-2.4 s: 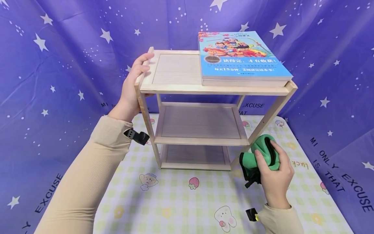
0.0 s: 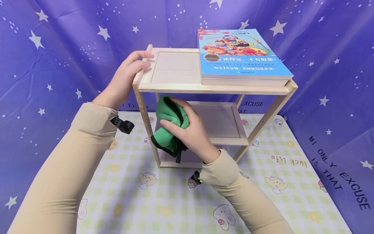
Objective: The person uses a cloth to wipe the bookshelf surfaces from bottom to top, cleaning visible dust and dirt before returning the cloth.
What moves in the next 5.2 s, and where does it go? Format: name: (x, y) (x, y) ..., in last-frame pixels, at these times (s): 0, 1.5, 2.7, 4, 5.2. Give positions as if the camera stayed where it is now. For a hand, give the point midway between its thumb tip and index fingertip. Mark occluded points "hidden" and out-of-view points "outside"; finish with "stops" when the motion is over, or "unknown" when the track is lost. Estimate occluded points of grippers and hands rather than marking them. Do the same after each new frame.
green cloth with black trim: (171, 127) (145, 118) (147, 129) (148, 131) (146, 113)
right hand: (170, 109) (145, 85) (144, 112) (153, 122) (150, 99)

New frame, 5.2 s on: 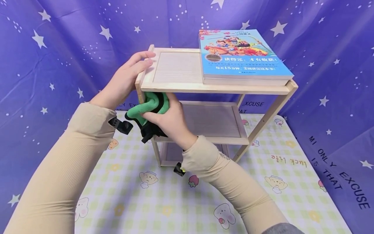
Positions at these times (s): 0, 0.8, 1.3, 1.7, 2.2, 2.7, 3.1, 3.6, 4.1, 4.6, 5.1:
green cloth with black trim: (148, 112) (146, 110) (144, 110) (145, 110) (149, 123) (149, 130) (150, 130) (150, 127) (150, 124) (148, 119) (148, 116)
right hand: (152, 99) (146, 95) (145, 100) (145, 99) (149, 119) (150, 127) (150, 125) (149, 121) (147, 116) (146, 110) (143, 102)

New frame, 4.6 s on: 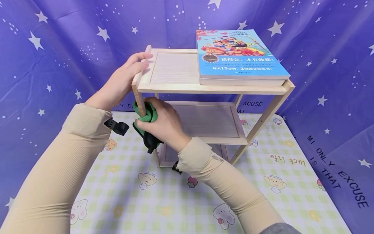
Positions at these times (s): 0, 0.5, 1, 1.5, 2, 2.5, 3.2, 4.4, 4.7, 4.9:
green cloth with black trim: (146, 120) (145, 116) (143, 114) (143, 112) (146, 125) (148, 132) (154, 137) (183, 139) (193, 145) (195, 151)
right hand: (144, 111) (141, 103) (143, 90) (141, 99) (144, 119) (147, 127) (153, 129) (188, 134) (196, 141) (199, 150)

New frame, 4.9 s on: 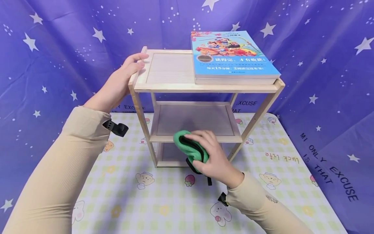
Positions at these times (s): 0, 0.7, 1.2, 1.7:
green cloth with black trim: (191, 150) (198, 162) (197, 176) (198, 183)
right hand: (195, 148) (203, 167) (200, 181) (198, 189)

